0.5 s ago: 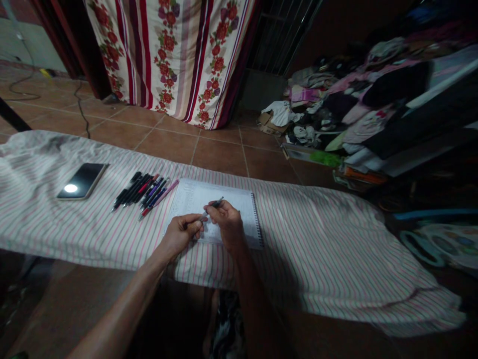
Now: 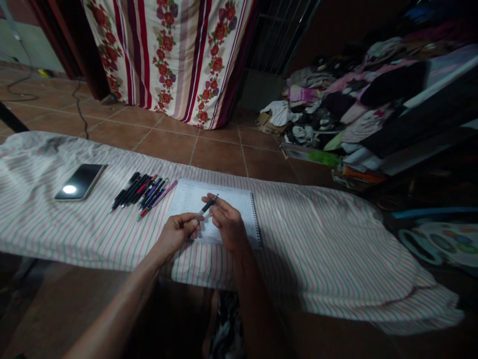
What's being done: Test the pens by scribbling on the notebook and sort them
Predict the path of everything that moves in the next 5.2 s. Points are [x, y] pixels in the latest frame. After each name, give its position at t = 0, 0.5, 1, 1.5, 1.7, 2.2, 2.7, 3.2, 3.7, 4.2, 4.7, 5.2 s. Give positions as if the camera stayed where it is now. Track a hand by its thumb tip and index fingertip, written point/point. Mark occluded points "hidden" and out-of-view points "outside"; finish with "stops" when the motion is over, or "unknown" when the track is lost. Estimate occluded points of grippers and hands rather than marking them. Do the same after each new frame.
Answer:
right hand: [211, 206]/[208, 196] [207, 208]/[211, 206] [210, 207]/[210, 203] [210, 208]/[207, 199] [209, 209]/[208, 205] [208, 209]/[207, 202] [206, 209]/[210, 209] [206, 210]/[207, 207] stops

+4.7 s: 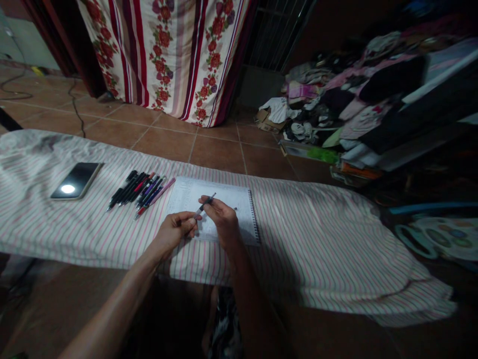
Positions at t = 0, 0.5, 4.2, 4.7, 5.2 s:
clear pen with black grip: [198, 212] [198, 213] [187, 206] stops
left hand: [201, 221]/[202, 221] [202, 221]/[203, 221] [190, 215]/[192, 213] stops

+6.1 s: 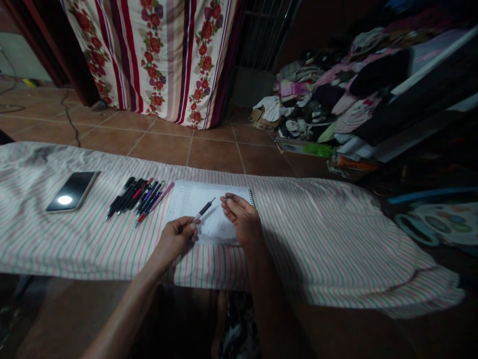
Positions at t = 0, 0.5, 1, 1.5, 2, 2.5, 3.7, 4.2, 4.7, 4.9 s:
small metal pen tip cone: [223, 200] [220, 202] [219, 204] [218, 203] [218, 204] [217, 205] stops
right hand: [227, 199]/[227, 196] [225, 199]/[223, 196] [223, 200]/[221, 197] [223, 200]/[221, 198] [221, 201]/[220, 199] [219, 201]/[218, 200] [217, 204]/[217, 202] stops

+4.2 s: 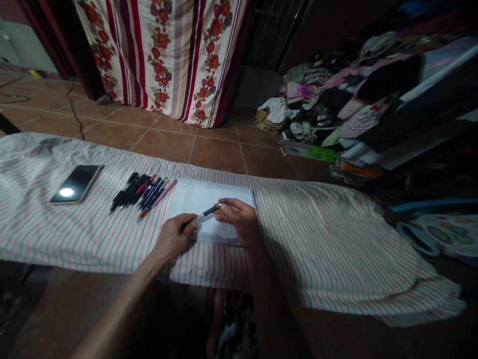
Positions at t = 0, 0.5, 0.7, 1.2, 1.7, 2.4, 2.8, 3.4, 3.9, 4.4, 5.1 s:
left hand: [196, 223]/[198, 218] [195, 223]/[199, 217] [196, 221]/[198, 216] [197, 221]/[199, 216] [197, 220]/[200, 216] [197, 221]/[202, 217] [200, 224]/[207, 219] [200, 224]/[205, 220] [202, 224]/[203, 219] [204, 222]/[206, 218] [210, 221]/[212, 226]
right hand: [220, 204]/[220, 202] [220, 204]/[220, 202] [220, 204]/[220, 202] [219, 204]/[220, 201] [219, 205]/[219, 204] [218, 206]/[219, 210] [221, 201]/[228, 220] [224, 199]/[219, 215] [223, 198]/[217, 203] [221, 200]/[219, 197] [221, 202]/[219, 199]

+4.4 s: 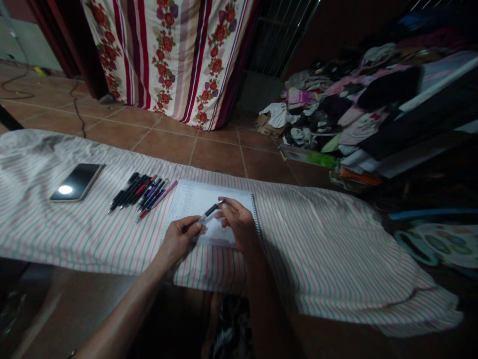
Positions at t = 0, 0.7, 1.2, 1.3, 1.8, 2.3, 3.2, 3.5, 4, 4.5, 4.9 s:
small metal pen tip cone: [220, 203] [223, 202] [217, 204] [214, 205] [211, 203] [211, 208] [212, 210] [213, 209] [212, 210] stops
left hand: [203, 224]/[206, 221] [210, 224]/[212, 228] [209, 225]/[209, 215] [208, 224]/[208, 213] [204, 220]/[206, 214] [204, 222]/[206, 216] [203, 223]/[206, 219] [203, 223]/[206, 220] stops
right hand: [222, 203]/[219, 200] [221, 205]/[220, 202] [215, 208]/[214, 206] [213, 209]/[211, 207] [213, 207]/[212, 197] [211, 209]/[210, 204] [213, 211]/[213, 201] [216, 209]/[213, 206] stops

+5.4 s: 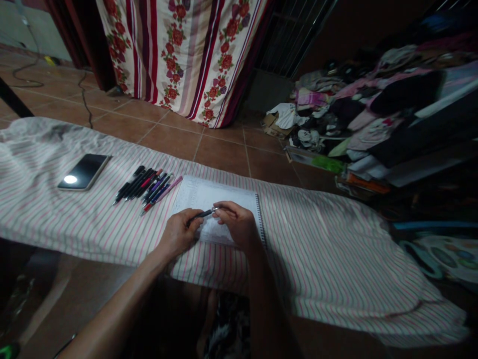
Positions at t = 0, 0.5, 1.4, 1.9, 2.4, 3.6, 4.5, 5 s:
right hand: [217, 211]/[213, 208] [215, 212]/[212, 210] [212, 213]/[211, 220] [211, 207]/[213, 224] [213, 203]/[216, 227] [214, 208]/[210, 203] [214, 207]/[210, 206] [213, 206]/[209, 202]

